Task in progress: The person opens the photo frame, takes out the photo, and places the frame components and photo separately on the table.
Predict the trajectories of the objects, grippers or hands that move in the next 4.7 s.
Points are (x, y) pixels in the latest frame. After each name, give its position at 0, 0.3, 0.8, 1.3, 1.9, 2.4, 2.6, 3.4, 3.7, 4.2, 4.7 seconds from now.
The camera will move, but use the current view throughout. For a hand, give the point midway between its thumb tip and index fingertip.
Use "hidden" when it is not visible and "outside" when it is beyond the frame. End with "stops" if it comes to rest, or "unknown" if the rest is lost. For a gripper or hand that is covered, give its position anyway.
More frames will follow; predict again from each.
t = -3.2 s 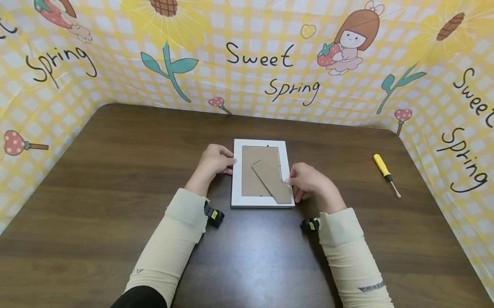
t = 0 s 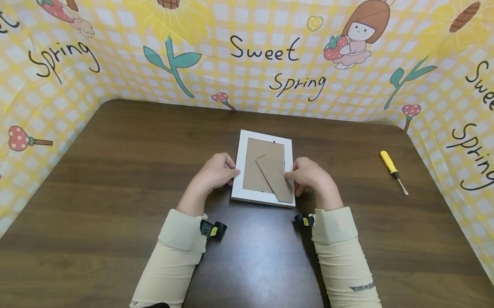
cream photo frame: (264, 167) (262, 166) (259, 164) (260, 161) (258, 158) (260, 156) (260, 155) (265, 154) (266, 155) stops
brown backing board with stand: (264, 165) (262, 164) (260, 163) (261, 161) (260, 158) (262, 156) (263, 155) (269, 156) (270, 156) (272, 159) (275, 160)
left hand: (229, 170) (229, 169) (228, 165) (229, 161) (230, 157) (233, 150) (238, 150) (247, 154) (248, 154) (252, 155) (262, 158)
right hand: (280, 177) (277, 177) (274, 178) (274, 177) (269, 176) (266, 175) (266, 175) (273, 167) (275, 141) (263, 122) (266, 124)

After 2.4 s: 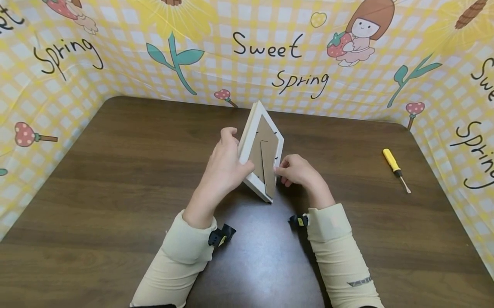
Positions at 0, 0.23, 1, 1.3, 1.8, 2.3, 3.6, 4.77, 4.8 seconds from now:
cream photo frame: (262, 153) (262, 152) (267, 151) (268, 153) (270, 150) (271, 152) (280, 154) stops
brown backing board with stand: (264, 153) (266, 153) (271, 153) (272, 153) (274, 156) (277, 158) hidden hidden hidden
left hand: (235, 147) (240, 148) (249, 151) (250, 151) (254, 152) (264, 155) (264, 187) (267, 191) (267, 191)
right hand: (268, 172) (268, 172) (275, 164) (277, 139) (265, 120) (268, 121) (280, 124) (292, 135) (292, 136)

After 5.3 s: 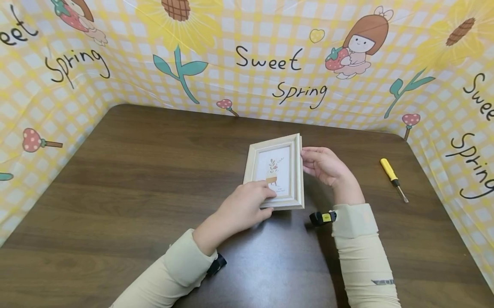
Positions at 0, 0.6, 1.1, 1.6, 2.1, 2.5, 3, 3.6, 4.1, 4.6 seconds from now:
left hand: (266, 203) (263, 209) (261, 211) (245, 189) (237, 184) (237, 183) (235, 182) (237, 179) (240, 174) (247, 173)
right hand: (289, 152) (289, 162) (288, 165) (292, 166) (289, 174) (289, 173) (288, 173) (290, 171) (291, 168) (298, 164)

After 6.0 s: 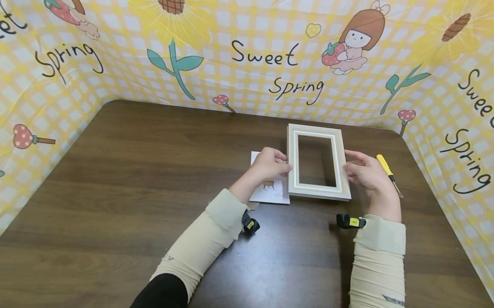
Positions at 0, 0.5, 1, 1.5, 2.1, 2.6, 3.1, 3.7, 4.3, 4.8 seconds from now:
cream photo frame: (317, 162) (328, 164) (329, 170) (331, 173) stops
left hand: (281, 163) (293, 168) (295, 174) (295, 180) (299, 179) (293, 163) (255, 149) (235, 163) (241, 177) (245, 184)
right hand: (334, 157) (345, 161) (344, 167) (346, 170) (348, 170) (351, 165) (345, 152) (307, 146) (283, 163) (278, 170)

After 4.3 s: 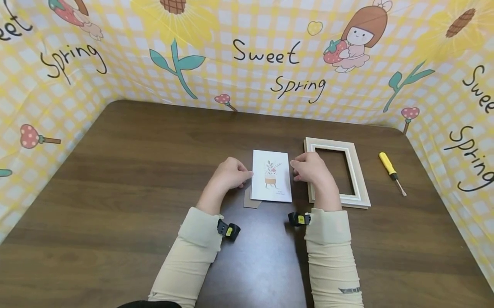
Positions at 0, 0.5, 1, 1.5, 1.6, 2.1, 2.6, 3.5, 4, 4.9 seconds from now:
clear plastic sheet: hidden hidden (269, 175) (266, 174) (266, 174) (262, 174) (254, 168) (233, 161) (224, 163) (225, 167)
left hand: (243, 176) (247, 183) (245, 182) (242, 181) (242, 181) (238, 178) (229, 168) (204, 161) (195, 164) (194, 168)

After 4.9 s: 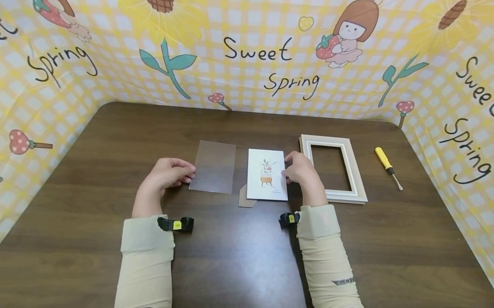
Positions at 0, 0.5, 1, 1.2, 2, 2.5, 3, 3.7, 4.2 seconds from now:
flower picture card: (266, 174) (266, 174) (266, 174) (266, 174) (265, 174) (265, 173) (266, 172) (259, 168) (254, 165)
left hand: (188, 169) (187, 167) (202, 162) (221, 164) (240, 168) (241, 167) (242, 165) (234, 160) (230, 158)

